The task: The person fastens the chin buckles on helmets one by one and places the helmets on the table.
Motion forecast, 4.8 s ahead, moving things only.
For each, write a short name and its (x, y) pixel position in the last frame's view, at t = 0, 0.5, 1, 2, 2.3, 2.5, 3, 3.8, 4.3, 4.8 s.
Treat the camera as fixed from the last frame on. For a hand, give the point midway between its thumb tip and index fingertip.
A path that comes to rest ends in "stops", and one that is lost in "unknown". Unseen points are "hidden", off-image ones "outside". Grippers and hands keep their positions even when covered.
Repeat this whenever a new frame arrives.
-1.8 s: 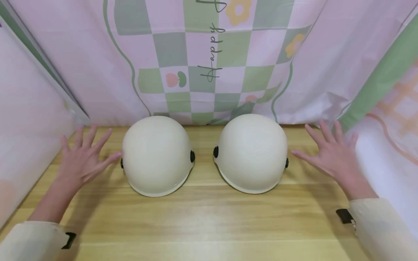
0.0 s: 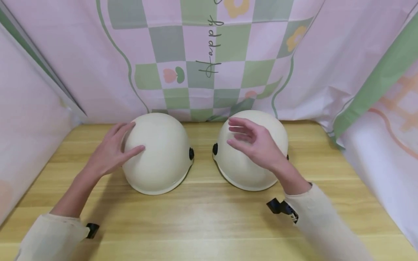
cream helmet with chin strap: (157, 153) (157, 153) (157, 153) (156, 153) (156, 153) (156, 152) (155, 151) (155, 148) (155, 145) (151, 144)
left hand: (148, 134) (141, 136) (135, 140) (136, 144) (136, 143) (135, 143) (132, 143) (131, 141) (141, 139) (151, 133)
right hand: (237, 130) (213, 145) (201, 148) (193, 146) (193, 145) (194, 142) (195, 140) (196, 137) (196, 132) (192, 126)

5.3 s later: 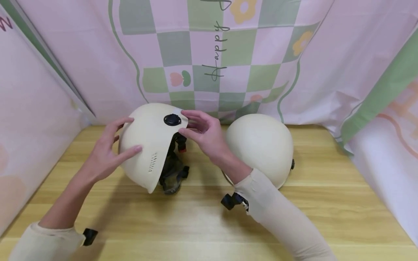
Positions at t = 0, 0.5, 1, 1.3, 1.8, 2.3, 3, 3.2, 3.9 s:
cream helmet with chin strap: (153, 146) (150, 147) (149, 146) (145, 147) (138, 149) (132, 151) (134, 151) stops
left hand: (147, 133) (158, 132) (134, 125) (126, 122) (117, 132) (111, 139) (114, 142) (115, 143) (126, 146)
right hand: (190, 121) (185, 123) (195, 133) (197, 142) (203, 155) (201, 168) (206, 165) (206, 158) (197, 135)

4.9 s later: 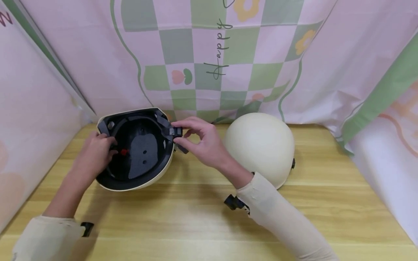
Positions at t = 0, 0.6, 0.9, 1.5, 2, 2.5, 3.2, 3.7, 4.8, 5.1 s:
left hand: (125, 149) (129, 143) (128, 142) (131, 140) (128, 141) (129, 134) (128, 133) (131, 135) (132, 139) (134, 141)
right hand: (182, 132) (171, 137) (166, 138) (161, 140) (161, 136) (154, 119) (150, 112) (148, 134) (150, 135) (151, 138)

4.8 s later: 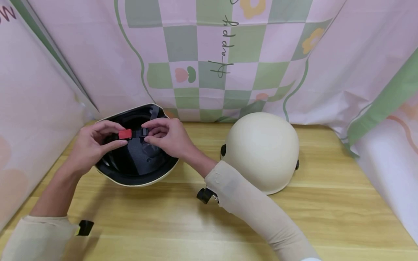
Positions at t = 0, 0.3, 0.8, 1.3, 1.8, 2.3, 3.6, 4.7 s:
left hand: (135, 137) (136, 139) (138, 141) (138, 143) (138, 143) (140, 143) (130, 138) (116, 128)
right hand: (153, 134) (154, 136) (153, 140) (152, 141) (151, 142) (150, 144) (162, 149) (184, 120)

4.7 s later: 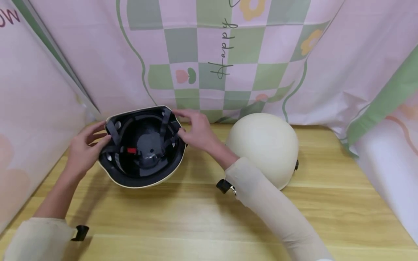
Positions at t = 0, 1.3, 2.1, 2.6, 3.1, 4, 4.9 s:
left hand: (118, 129) (121, 126) (120, 130) (123, 128) (122, 125) (124, 122) (122, 127)
right hand: (185, 120) (185, 125) (189, 126) (193, 130) (193, 135) (195, 142) (194, 149)

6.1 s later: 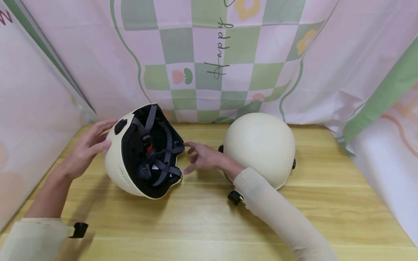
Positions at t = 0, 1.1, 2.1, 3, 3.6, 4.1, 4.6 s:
cream helmet with chin strap: (144, 152) (145, 155) (146, 157) (143, 154) (152, 147) (157, 148) (160, 152)
left hand: (124, 132) (129, 133) (130, 134) (125, 134) (130, 144) (132, 147) (135, 147)
right hand: (192, 156) (144, 126) (138, 129) (169, 117) (194, 122) (203, 133) (199, 134)

